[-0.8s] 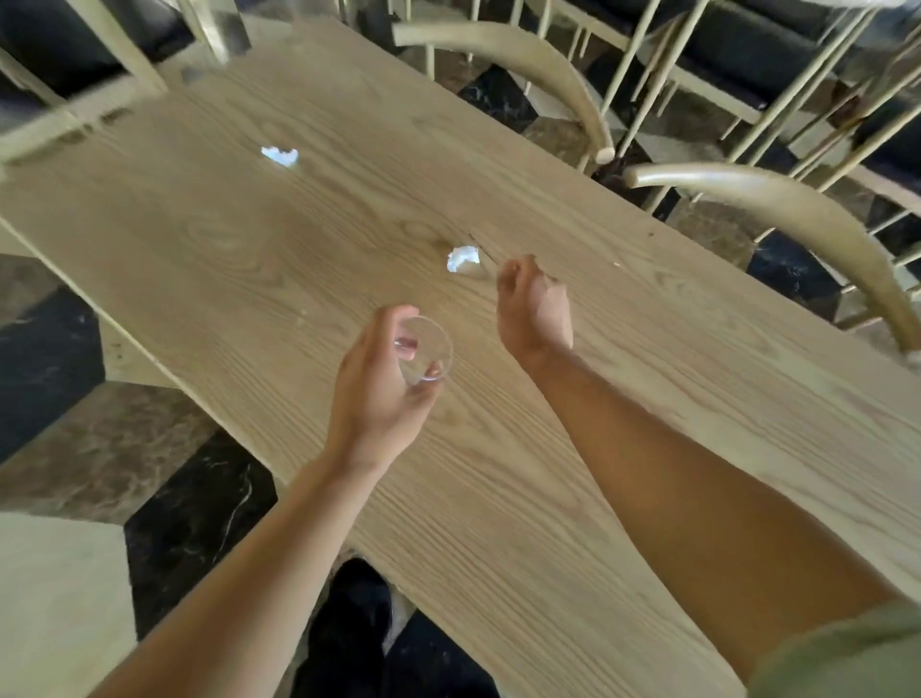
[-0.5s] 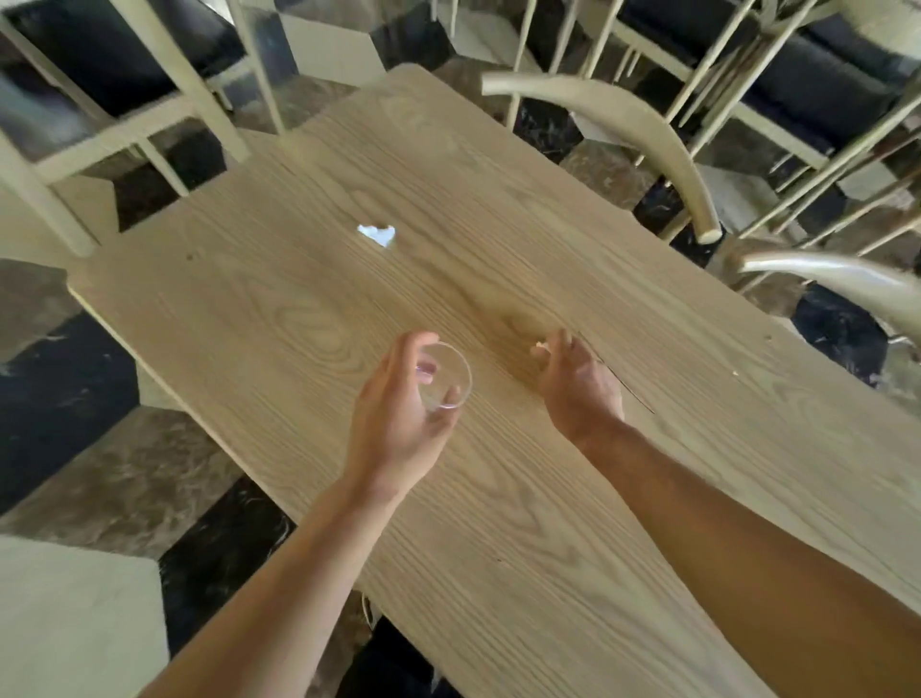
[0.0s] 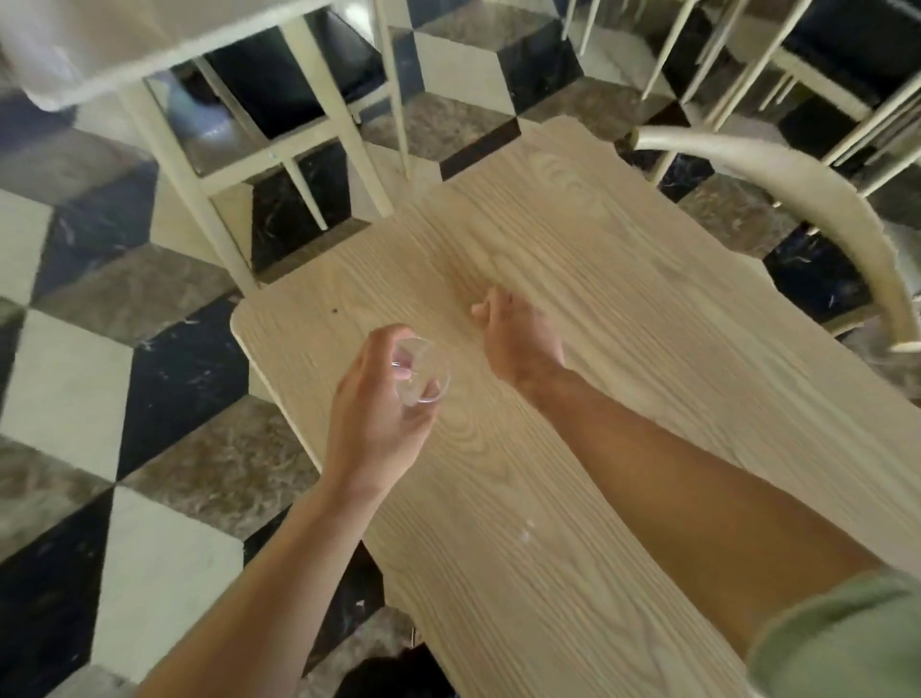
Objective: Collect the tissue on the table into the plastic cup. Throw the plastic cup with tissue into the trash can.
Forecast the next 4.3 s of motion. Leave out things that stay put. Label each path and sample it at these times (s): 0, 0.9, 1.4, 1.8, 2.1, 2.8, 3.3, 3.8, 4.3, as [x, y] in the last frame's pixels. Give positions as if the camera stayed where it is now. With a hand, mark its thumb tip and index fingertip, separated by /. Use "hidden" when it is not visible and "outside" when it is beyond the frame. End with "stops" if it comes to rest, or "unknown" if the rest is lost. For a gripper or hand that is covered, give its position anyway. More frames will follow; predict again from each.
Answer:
clear plastic cup: [419, 373] [127, 29] outside outside outside outside outside outside outside
left hand: [444, 385]/[414, 338] outside outside outside outside outside outside outside outside
right hand: [483, 309]/[486, 315] outside outside outside outside outside outside outside outside

